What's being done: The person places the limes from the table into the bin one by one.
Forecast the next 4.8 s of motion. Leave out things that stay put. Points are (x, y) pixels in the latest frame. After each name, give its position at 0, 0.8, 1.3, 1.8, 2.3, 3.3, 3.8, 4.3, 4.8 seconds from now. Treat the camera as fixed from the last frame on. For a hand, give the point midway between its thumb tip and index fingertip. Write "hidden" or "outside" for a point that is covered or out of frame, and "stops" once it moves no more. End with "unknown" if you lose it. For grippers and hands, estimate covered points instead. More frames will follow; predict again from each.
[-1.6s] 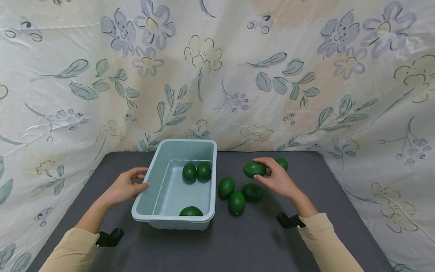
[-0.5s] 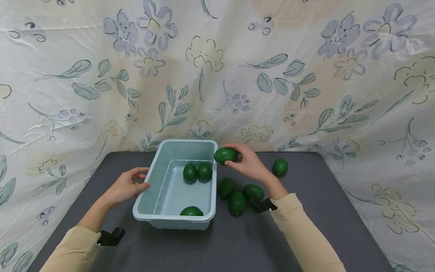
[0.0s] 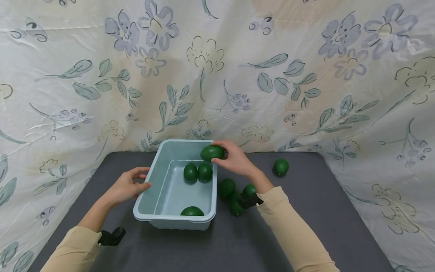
green lime: (213, 153) (190, 157) (181, 160) (182, 185) stops
right hand: (213, 153) (190, 156) (180, 161) (180, 157) (187, 158) (234, 168) (248, 176) (251, 184) (251, 189)

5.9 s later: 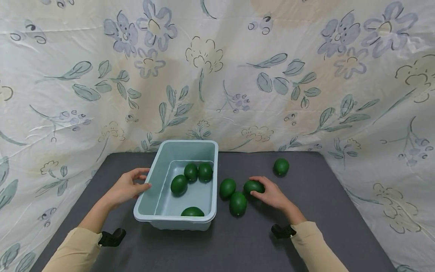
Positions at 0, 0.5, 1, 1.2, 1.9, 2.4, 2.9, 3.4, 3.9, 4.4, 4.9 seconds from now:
green lime: (254, 188) (255, 182) (253, 175) (251, 172) (240, 159) (223, 153) (210, 153) (198, 155) (189, 160) (170, 201) (170, 201)
right hand: (252, 186) (251, 180) (250, 173) (248, 170) (237, 157) (221, 151) (208, 151) (195, 154) (185, 158) (185, 156) (194, 156)

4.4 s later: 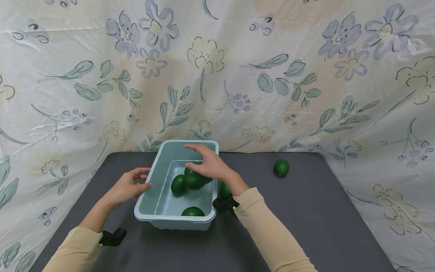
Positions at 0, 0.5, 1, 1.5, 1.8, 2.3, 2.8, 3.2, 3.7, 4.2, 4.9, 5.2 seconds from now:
green lime: (238, 204) (238, 204) (238, 204) (238, 204) (238, 204) (238, 204) (238, 204) (239, 203) (242, 202) (246, 194) (244, 178) (242, 173)
right hand: (186, 156) (195, 156) (213, 161) (228, 173) (233, 180) (238, 191) (237, 200) (236, 201) (240, 201) (243, 192) (243, 176) (241, 171)

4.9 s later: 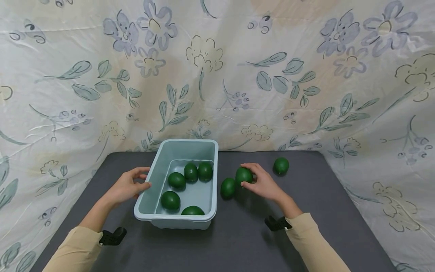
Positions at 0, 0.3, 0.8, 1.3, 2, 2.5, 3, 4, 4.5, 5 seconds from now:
green lime: (244, 177) (242, 172) (237, 165) (228, 159) (212, 156) (201, 157) (190, 161) (197, 185) stops
right hand: (243, 175) (240, 170) (236, 163) (227, 157) (211, 155) (198, 155) (187, 159) (182, 159) (198, 155) (217, 157)

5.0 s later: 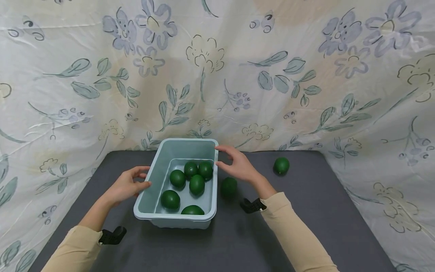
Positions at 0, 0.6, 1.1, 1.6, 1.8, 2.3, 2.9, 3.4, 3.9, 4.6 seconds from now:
green lime: (228, 187) (228, 187) (228, 187) (228, 187) (229, 187) (230, 187) (233, 182) (235, 174) (233, 165) (223, 152)
right hand: (217, 156) (224, 169) (226, 176) (226, 183) (226, 185) (226, 185) (229, 180) (232, 171) (230, 163) (220, 150)

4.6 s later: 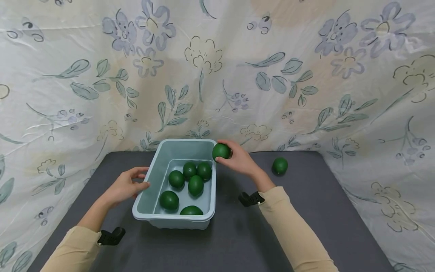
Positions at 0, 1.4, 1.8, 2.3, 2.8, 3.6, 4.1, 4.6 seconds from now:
green lime: (221, 152) (186, 157) (181, 162) (187, 195) stops
right hand: (218, 150) (181, 156) (175, 160) (185, 156) (207, 148) (255, 145) (268, 150) (276, 157)

